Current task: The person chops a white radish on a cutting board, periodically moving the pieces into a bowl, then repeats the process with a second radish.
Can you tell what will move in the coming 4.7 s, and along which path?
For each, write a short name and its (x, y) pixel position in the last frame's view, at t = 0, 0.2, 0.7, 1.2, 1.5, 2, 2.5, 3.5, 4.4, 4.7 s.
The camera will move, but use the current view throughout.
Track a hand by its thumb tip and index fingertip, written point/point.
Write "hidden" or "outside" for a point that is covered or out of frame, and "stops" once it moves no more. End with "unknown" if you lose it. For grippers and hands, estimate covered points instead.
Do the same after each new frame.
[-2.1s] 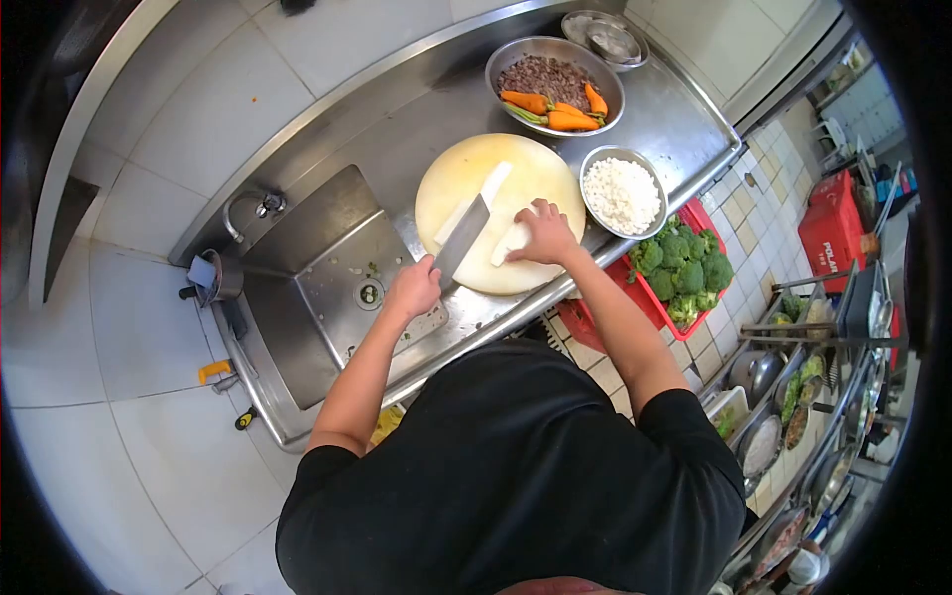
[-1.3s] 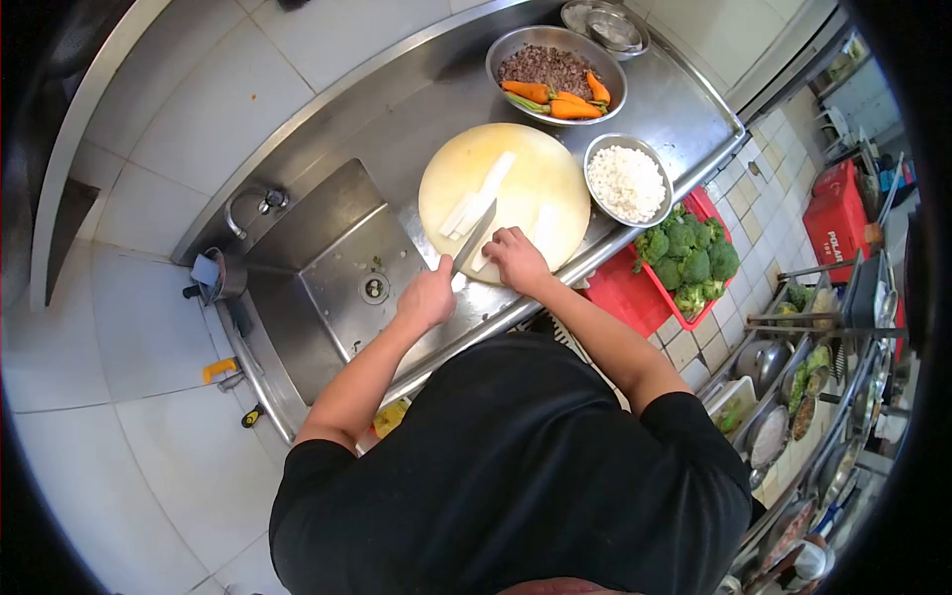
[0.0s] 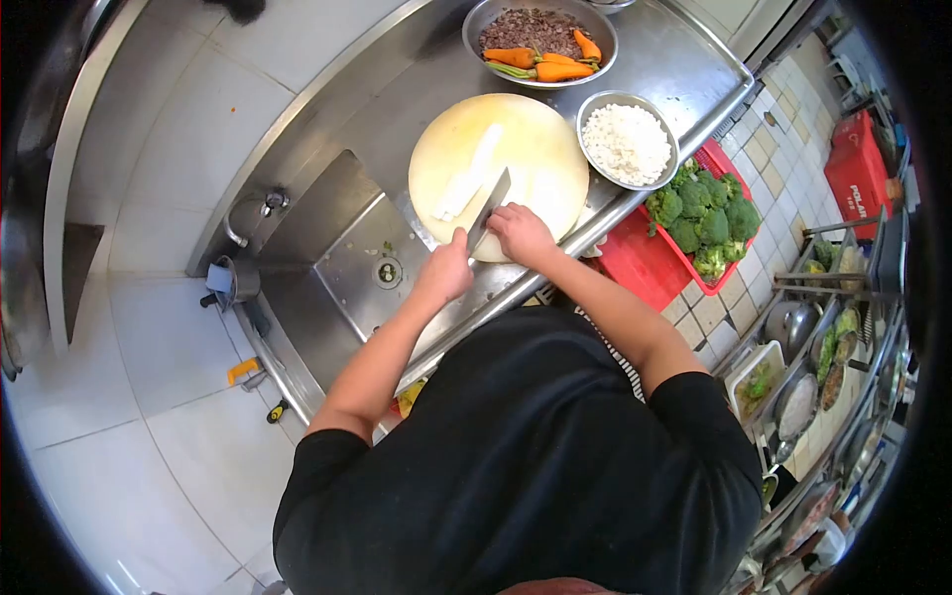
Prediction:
steel cleaver: (488, 211) (483, 201) (475, 220) (478, 219) (478, 217) (484, 213) (490, 223) (486, 241) (494, 235) (487, 226)
white radish piece: (492, 235) (531, 214) (501, 220) (493, 234) (487, 237) (487, 237) (494, 237) (479, 224) hidden hidden
left hand: (467, 258)/(458, 246) (464, 248)/(455, 236) (456, 255)/(447, 246) (459, 261)/(449, 253) (458, 259)/(450, 251) (457, 267)/(454, 249) (470, 268)/(461, 258) (477, 273)/(466, 259) (475, 270)/(470, 263) (464, 270)/(457, 257)
right hand: (501, 236)/(491, 227) (548, 210)/(519, 191) (524, 216)/(502, 205) (549, 191)/(534, 177) (503, 233)/(495, 221) (508, 226)/(495, 222) (511, 222)/(506, 221) (492, 226)/(498, 209) (546, 171)/(540, 166) (530, 240)/(521, 230)

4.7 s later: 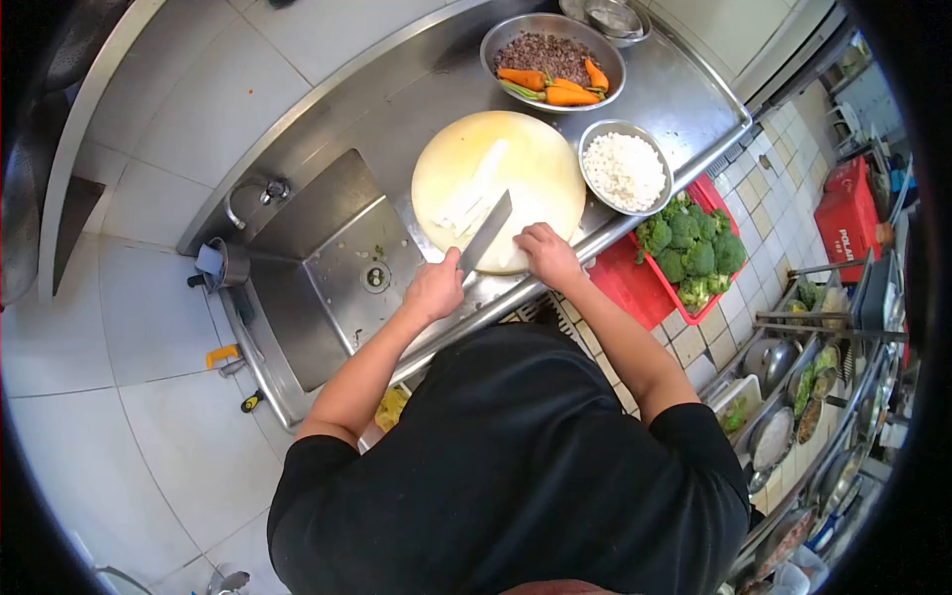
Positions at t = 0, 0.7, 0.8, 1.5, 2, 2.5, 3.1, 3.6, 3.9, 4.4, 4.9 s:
steel cleaver: (485, 234) (506, 240) (510, 234) (528, 233) (473, 225) (491, 226) (500, 227) (511, 223) (501, 228) (492, 257) (488, 251)
white radish piece: (451, 207) (451, 207) (451, 207) (449, 209) (480, 219) (493, 249) (495, 250) (501, 246) hidden hidden hidden
left hand: (459, 274)/(453, 261) (478, 292)/(474, 276) (483, 286)/(478, 270) (505, 272)/(495, 266) (458, 253)/(450, 248) (460, 272)/(457, 260) (469, 271)/(465, 255) (484, 260)/(477, 249) (470, 268)/(467, 251) (474, 290)/(463, 274) (473, 287)/(462, 270)
right hand: (524, 253)/(516, 242) (522, 248)/(518, 243) (522, 248)/(520, 244) (468, 197)/(446, 187) (501, 213)/(490, 208) (502, 246)/(503, 238) (511, 244)/(510, 240) (516, 247)/(515, 242) (544, 211)/(548, 210) (494, 229)/(501, 218) (498, 228)/(494, 219)

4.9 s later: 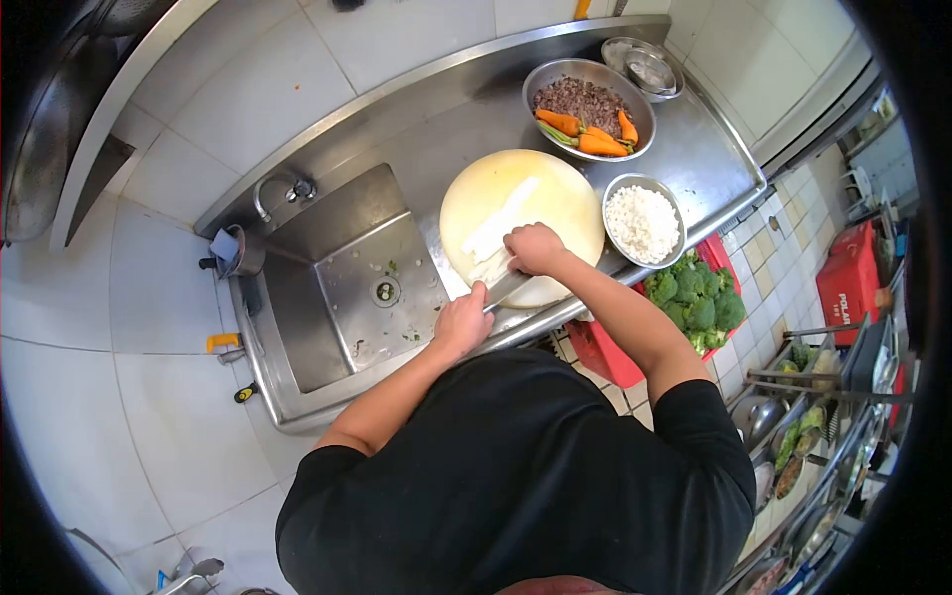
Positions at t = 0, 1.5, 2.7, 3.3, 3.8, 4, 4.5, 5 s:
steel cleaver: (509, 284) (508, 250) (513, 262) (525, 260) (522, 272) (528, 262) (505, 288) (504, 285)
left hand: (490, 316)/(481, 299) (483, 287)/(476, 277) (480, 299)/(473, 292) (497, 293)/(488, 284) (496, 304)/(487, 295) (500, 292)/(491, 285) (484, 312)/(479, 296) (488, 313)/(477, 296)
right hand: (519, 264)/(516, 254) (505, 292)/(538, 243) (529, 271)/(527, 265) (533, 272)/(533, 266) (539, 272)/(537, 269) (537, 272)/(536, 269) (525, 271)/(535, 256) (507, 278)/(515, 271)

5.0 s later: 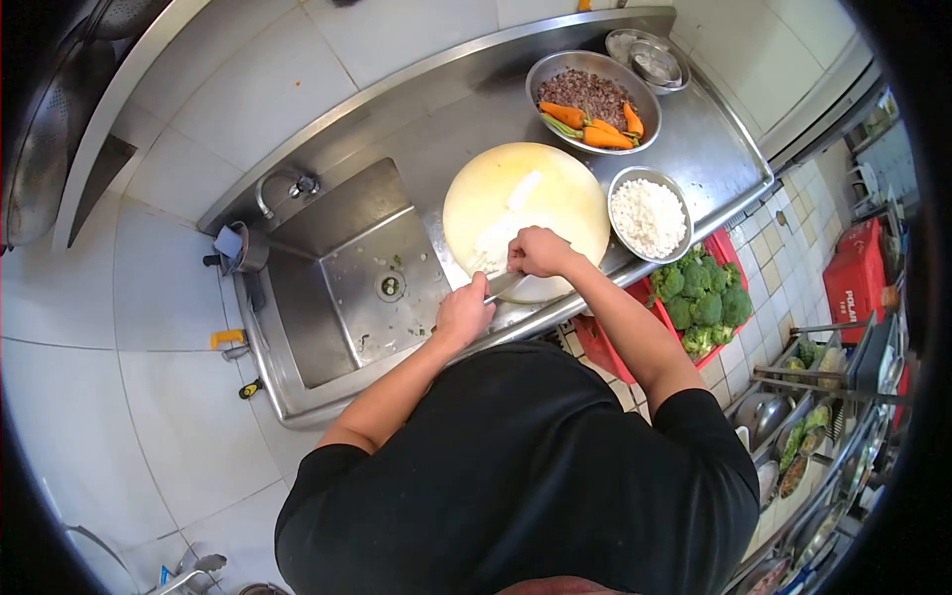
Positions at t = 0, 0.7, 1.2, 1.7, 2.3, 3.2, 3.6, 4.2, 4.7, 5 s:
steel cleaver: (507, 280) (527, 263) (531, 271) (535, 275) (534, 278) (517, 268) (522, 265) (533, 267) (540, 263) (542, 253)
white radish piece: (524, 190) (525, 199) (530, 196) (532, 226) (541, 223) (528, 273) (526, 278) (530, 282) (530, 284) hidden
left hand: (491, 308)/(480, 291) (485, 303)/(477, 286) (490, 312)/(481, 294) (492, 312)/(485, 296) (500, 307)/(495, 295) (487, 306)/(480, 298) (492, 305)/(486, 295) (503, 306)/(497, 294) (513, 302)/(506, 288) (515, 288)/(509, 277)
right hand: (511, 273)/(519, 266) (546, 195)/(530, 180) (551, 205)/(554, 190) (544, 231)/(542, 218) (562, 228)/(561, 222) (527, 286)/(546, 249) (531, 289)/(538, 265) (544, 279)/(542, 274) stops

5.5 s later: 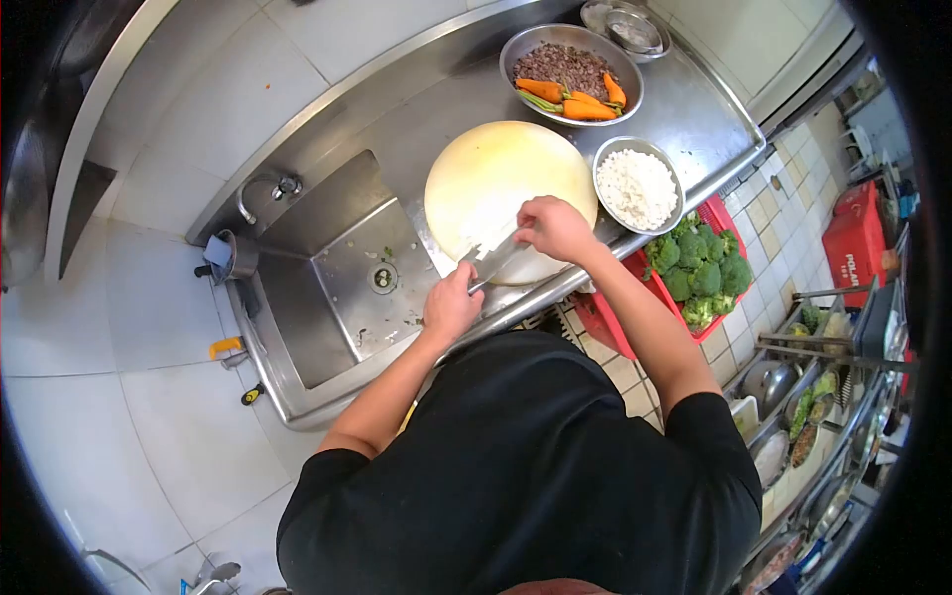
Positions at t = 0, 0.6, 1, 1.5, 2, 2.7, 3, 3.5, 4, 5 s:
steel cleaver: (497, 257) (508, 269) (400, 246) (427, 241) (470, 219) (451, 219) (461, 210) (476, 220) (483, 218) (645, 309)
bunch of white radish strips: (488, 231) (482, 236) (478, 244) (474, 234) (499, 223) (494, 229) (498, 228) (507, 234) (513, 226) (533, 244)
left hand: (478, 293)/(471, 276) (465, 308)/(459, 290) (400, 299)/(399, 295) (429, 292)/(421, 268) (459, 267)/(454, 242) (444, 276)/(439, 252) (452, 269)/(446, 245) (457, 272)/(453, 252) (461, 269)/(457, 253) (593, 328)/(597, 323)
right hand: (520, 237)/(527, 227) (500, 207)/(494, 198) (508, 274)/(461, 220) (475, 255)/(498, 210) (505, 258)/(522, 195) (491, 252)/(500, 202) (493, 248)/(510, 194) (499, 254)/(521, 212) (497, 246)/(525, 211) (692, 390)/(690, 396)

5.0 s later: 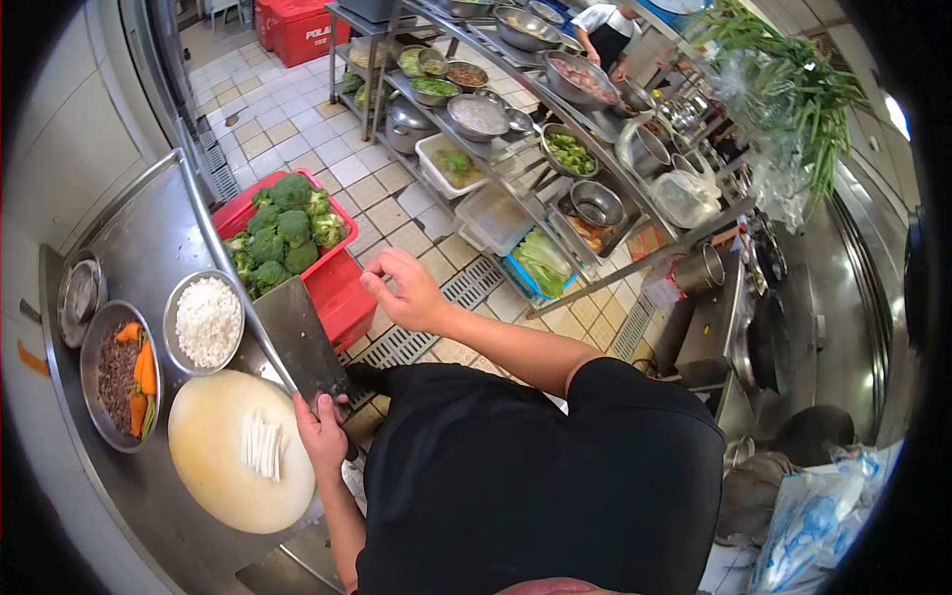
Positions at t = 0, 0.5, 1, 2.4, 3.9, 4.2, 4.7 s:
steel cleaver: (299, 338) (247, 412) (260, 421) (261, 493) (243, 513) stops
bunch of white radish strips: (260, 446) (260, 446) (260, 446) (259, 465) stops
left hand: (324, 393)/(321, 386) (283, 442)/(273, 429) (286, 457)/(270, 454) (309, 500)/(298, 506) (296, 521)/(284, 525) stops
right hand: (365, 281)/(372, 279) (346, 316)/(349, 311) (330, 336)/(332, 332) (287, 466)/(240, 448) (209, 492)/(214, 488) (236, 457)/(237, 453) (286, 476)/(231, 447)

